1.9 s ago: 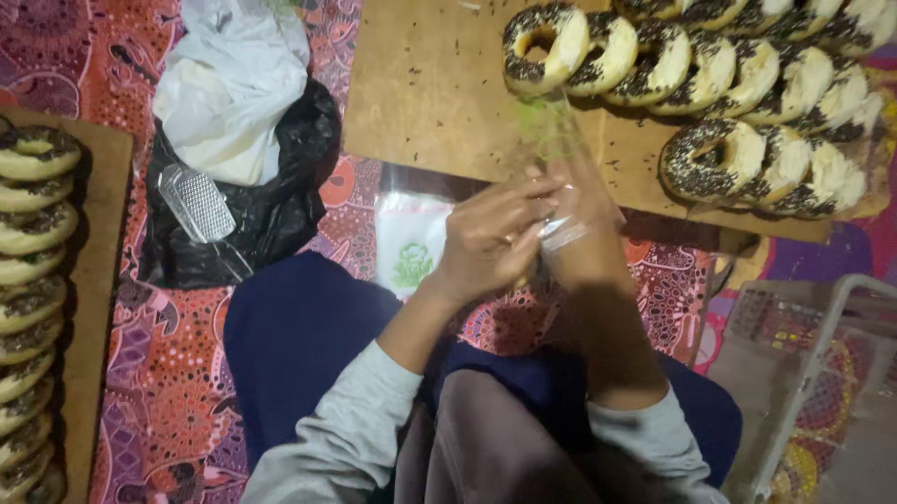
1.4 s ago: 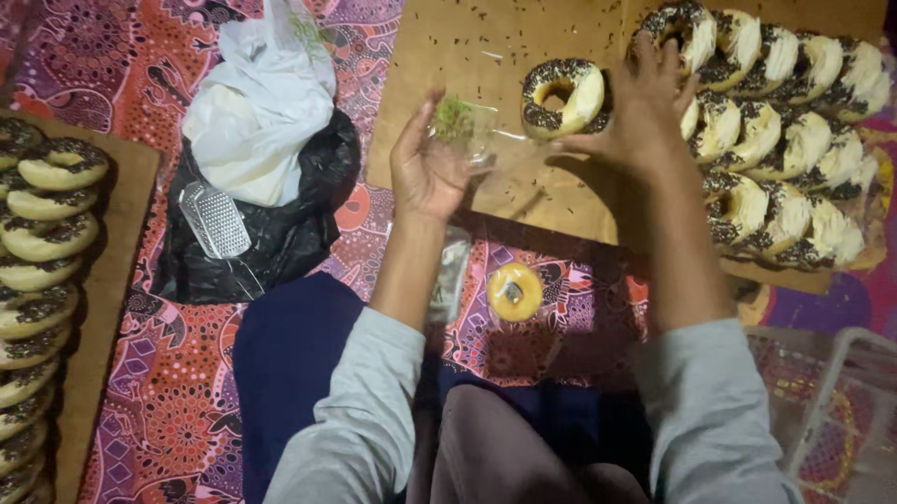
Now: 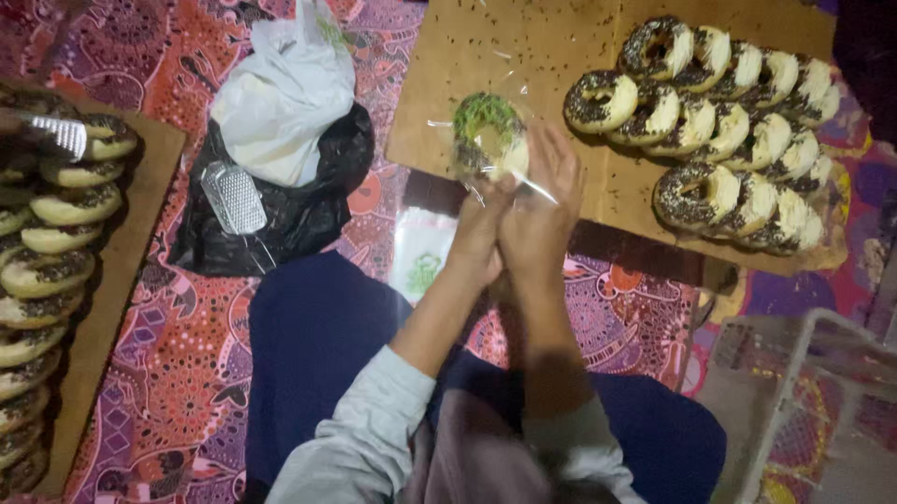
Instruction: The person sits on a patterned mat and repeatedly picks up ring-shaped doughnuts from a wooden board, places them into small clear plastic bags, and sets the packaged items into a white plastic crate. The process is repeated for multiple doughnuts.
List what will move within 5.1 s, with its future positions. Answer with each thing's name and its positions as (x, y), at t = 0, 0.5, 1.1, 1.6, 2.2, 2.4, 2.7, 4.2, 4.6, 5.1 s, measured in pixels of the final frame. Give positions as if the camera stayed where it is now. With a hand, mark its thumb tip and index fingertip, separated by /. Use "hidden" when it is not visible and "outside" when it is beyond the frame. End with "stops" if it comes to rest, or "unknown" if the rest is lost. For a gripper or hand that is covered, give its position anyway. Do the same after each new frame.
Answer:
chocolate sprinkle and cream doughnut: (491, 137) (462, 178) (320, 312) (371, 293) (343, 270) (371, 279) (505, 260) (513, 271) stops
chocolate sprinkle and cream doughnut: (600, 102) (600, 102) (600, 102) (600, 102) (600, 102) (600, 102) (600, 102) (589, 108) (558, 177) (526, 217)
clear plastic bag with green logo: (489, 136) (459, 185) (316, 310) (370, 293) (343, 272) (371, 281) (505, 261) (513, 274) stops
clear plastic bag with green logo: hidden hidden hidden hidden hidden hidden (433, 251) (485, 134) (471, 131) (484, 156)
left hand: (501, 172)/(503, 148) (471, 287)/(461, 238) (313, 291)/(317, 279) (363, 302)/(353, 297) (318, 285)/(316, 303) (360, 304)/(358, 309) (430, 242)/(425, 216) (477, 125)/(472, 112) (452, 124)/(448, 113) (468, 146)/(454, 141)
right hand: (488, 188)/(530, 129) (462, 220)/(485, 170) (333, 303)/(326, 289) (398, 324)/(398, 271) (398, 273)/(400, 286) (419, 280)/(419, 278) (529, 247)/(532, 241) (583, 139)/(630, 70) (557, 228)/(597, 171) (527, 257)/(566, 199)

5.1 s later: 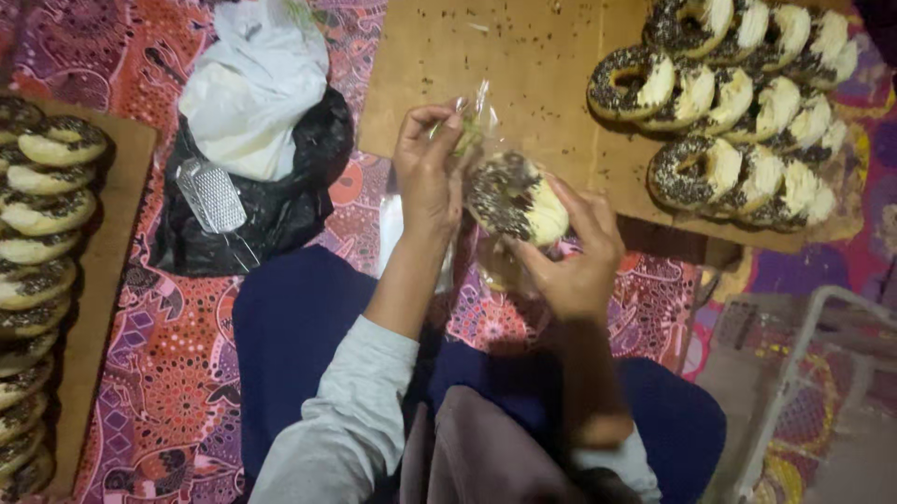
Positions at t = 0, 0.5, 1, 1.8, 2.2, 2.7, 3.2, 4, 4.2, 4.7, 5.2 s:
chocolate sprinkle and cream doughnut: (516, 199) (501, 199) (516, 228) (449, 236) (322, 374) (314, 356) (350, 332) (330, 323) (350, 307) (394, 284) (479, 265)
clear plastic bag with green logo: (469, 133) (489, 153) (496, 182) (448, 224) (342, 350) (343, 333) (364, 323) (339, 314) (355, 302) (393, 282) (473, 263)
left hand: (451, 124)/(436, 119) (493, 169)/(465, 123) (446, 159)/(439, 153) (474, 321)/(471, 273) (320, 318)/(331, 314) (316, 320)/(324, 307) (309, 299)/(346, 287) (299, 302)/(309, 309) (316, 308)/(318, 325) (368, 248)/(342, 234) (456, 276)/(448, 250)
right hand: (519, 242)/(558, 178) (496, 237)/(532, 181) (509, 252)/(549, 204) (470, 255)/(480, 211) (339, 342)/(336, 331) (433, 261)/(427, 240) (395, 295)/(377, 276) (367, 366)/(368, 322) (399, 312)/(395, 315) (419, 288)/(422, 284) (493, 263)/(515, 247)

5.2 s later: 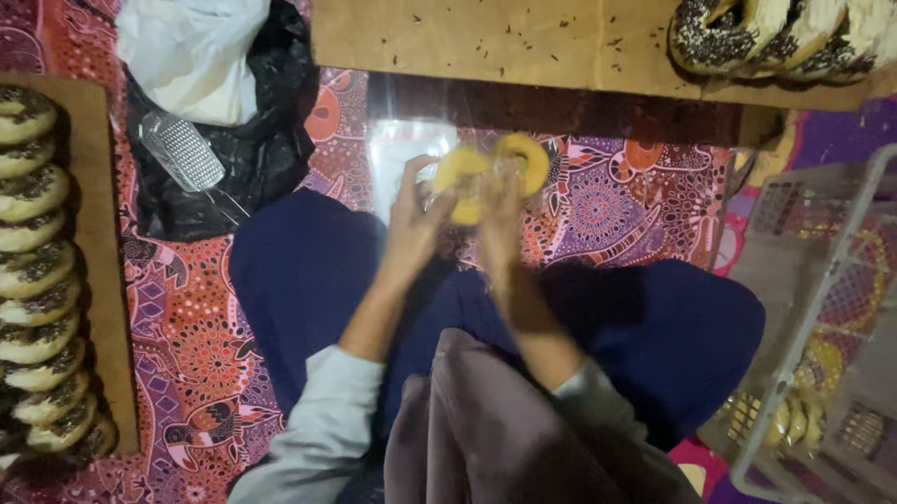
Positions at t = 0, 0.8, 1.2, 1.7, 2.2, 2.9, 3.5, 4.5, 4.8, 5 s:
chocolate sprinkle and cream doughnut: (464, 185) (509, 185) (694, 255) hidden hidden hidden hidden hidden hidden hidden
chocolate sprinkle and cream doughnut: (722, 31) (722, 31) (722, 31) (722, 31) (722, 31) (722, 31) (722, 31) (701, 60) (702, 62) (691, 104)
clear plastic bag with green logo: (464, 185) (509, 185) (694, 255) hidden hidden hidden hidden hidden hidden hidden
clear plastic bag with green logo: hidden hidden (607, 254) (596, 216) (593, 230) (587, 224) (688, 164) (541, 67) (543, 62) (523, 52)
left hand: (444, 202)/(433, 174) (463, 180)/(470, 186) (576, 222)/(572, 226) (553, 201)/(560, 200) (582, 237)/(581, 160) (580, 197)/(581, 200) (642, 175)/(636, 105) (486, 40)/(539, 34) (478, 41)/(537, 25) (451, 40)/(510, 11)
right hand: (486, 182)/(510, 158) (521, 179)/(511, 170) (719, 266)/(701, 230) (829, 282)/(864, 267) (618, 243)/(606, 231) (619, 218)/(610, 210) (646, 189)/(676, 114) (665, 136)/outside (684, 112)/(769, 2) (658, 157)/(726, 77)

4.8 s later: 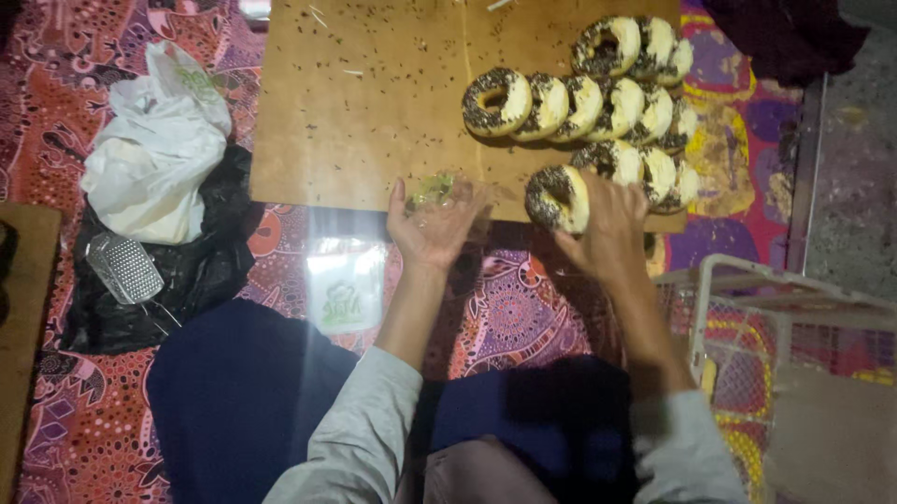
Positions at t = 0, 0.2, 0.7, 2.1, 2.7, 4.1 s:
chocolate sprinkle and cream doughnut: (558, 199) (549, 227) (450, 241) (230, 421) (259, 395) (227, 438)
clear plastic bag with green logo: (446, 196) (428, 189) (423, 214) (225, 417) (254, 395) (223, 442)
left hand: (396, 181)/(440, 172) (376, 180)/(418, 163) (406, 201)/(427, 172) (225, 362)/(244, 357) (242, 356)/(259, 344) (189, 446)/(113, 428)
right hand: (552, 232)/(584, 165) (530, 263)/(566, 209) (438, 271)/(485, 220) (254, 388)/(263, 373) (287, 351)/(300, 338) (290, 396)/(285, 347)

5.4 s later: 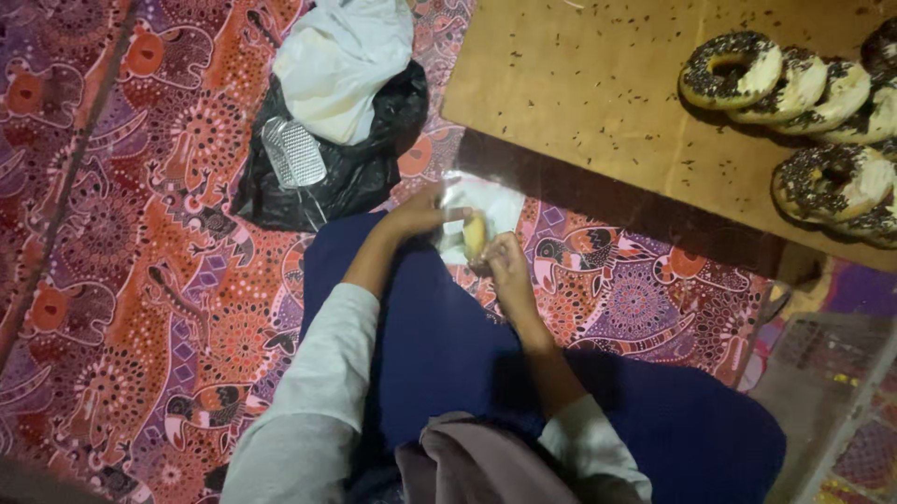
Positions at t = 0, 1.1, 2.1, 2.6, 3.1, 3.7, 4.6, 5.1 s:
chocolate sprinkle and cream doughnut: (475, 238) (384, 300) (579, 274) stops
chocolate sprinkle and cream doughnut: (730, 70) (730, 70) (730, 70) (730, 70) (730, 70) (733, 79) (706, 124) (700, 128)
clear plastic bag with green logo: (475, 238) (384, 300) (579, 274) stops
clear plastic bag with green logo: hidden hidden (479, 232) (556, 208) (634, 186) (581, 114) (623, 154) (582, 124)
left hand: (464, 215)/(455, 181) (354, 300)/(349, 317) (490, 228)/(492, 226) (544, 177)/(537, 152) (600, 174)/(584, 123) (551, 71)/(577, 82) (605, 100)/(602, 97) (553, 88)/(573, 85)
right hand: (488, 250)/(491, 250) (430, 278)/(435, 294) (569, 211)/(588, 201) (666, 226)/(690, 202) (611, 218)/(649, 173) (705, 131)/(771, 48) (599, 174)/(593, 177) (657, 171)/(750, 110)

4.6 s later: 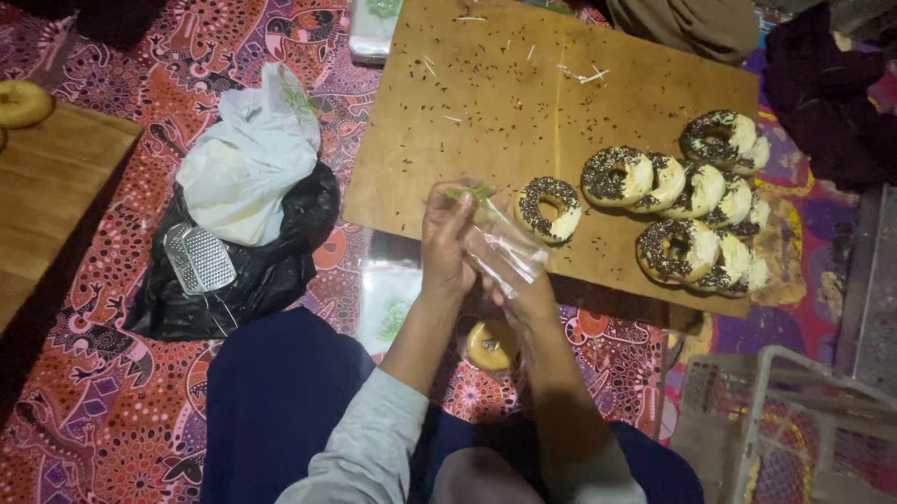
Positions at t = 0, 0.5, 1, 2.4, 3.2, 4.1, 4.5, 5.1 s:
chocolate sprinkle and cream doughnut: (548, 210) (547, 212) (480, 263) (249, 441) (295, 381) (405, 339) (477, 329) (481, 330)
clear plastic bag with green logo: (493, 238) (457, 215) (449, 222) (269, 415) (305, 376) (407, 338) (475, 330) (479, 332)
clear plastic bag with green logo: hidden hidden hidden hidden hidden hidden (403, 303) (451, 292)
left hand: (466, 198)/(464, 195) (427, 187)/(442, 184) (400, 201)/(424, 194) (270, 383)/(280, 368) (260, 370)/(246, 334) (387, 352)/(380, 346) (396, 291)/(402, 285) (433, 269)/(426, 238)
right hand: (479, 255)/(476, 258) (531, 245)/(587, 192) (470, 298)/(510, 250) (263, 432)/(250, 419) (348, 378)/(356, 334) (422, 324)/(428, 305) (480, 301)/(504, 277) (479, 308)/(472, 283)

